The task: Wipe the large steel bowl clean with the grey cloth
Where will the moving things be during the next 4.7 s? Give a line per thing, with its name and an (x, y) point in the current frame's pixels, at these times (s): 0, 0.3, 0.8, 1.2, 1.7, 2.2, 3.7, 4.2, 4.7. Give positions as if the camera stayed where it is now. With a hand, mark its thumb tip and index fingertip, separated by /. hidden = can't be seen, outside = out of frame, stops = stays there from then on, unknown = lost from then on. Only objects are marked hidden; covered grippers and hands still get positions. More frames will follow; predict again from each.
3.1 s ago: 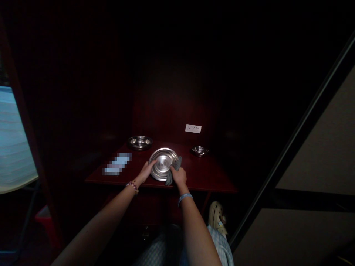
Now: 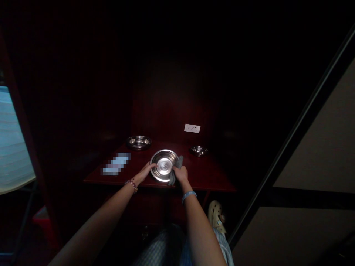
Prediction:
left hand: (156, 164)/(157, 162) (156, 164)/(157, 164) (156, 161)/(160, 160) (163, 166)/(164, 160) (161, 165)/(161, 161) (159, 163)/(160, 161) (158, 164)/(158, 160) (157, 165)/(158, 162) (156, 162)/(158, 163)

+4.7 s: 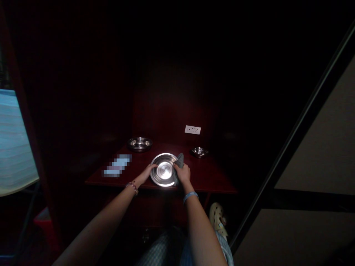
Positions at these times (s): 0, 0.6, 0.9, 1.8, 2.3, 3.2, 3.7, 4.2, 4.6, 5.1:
grey cloth: (178, 166) (183, 160) (189, 159) (193, 159) (183, 162) (165, 167) (165, 167) (165, 165) (165, 162) (164, 160)
right hand: (175, 164)/(176, 165) (183, 155)/(181, 156) (196, 155)/(190, 152) (204, 160)/(200, 156) unknown

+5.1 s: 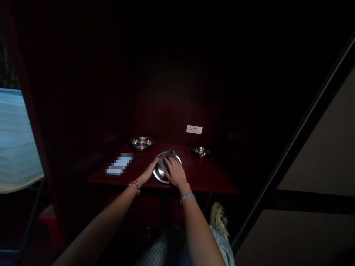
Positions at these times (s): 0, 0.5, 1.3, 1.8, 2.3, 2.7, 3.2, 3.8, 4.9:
grey cloth: (166, 160) (166, 164) (162, 171) (159, 169) (162, 164) (165, 164) stops
right hand: (166, 171)/(165, 158) (166, 168)/(165, 161) (162, 171)/(165, 173) (159, 172)/(157, 170) (159, 173)/(158, 165) (162, 169)/(164, 162) (163, 170)/(166, 163) (165, 170)/(166, 165) (163, 167)/(166, 167)

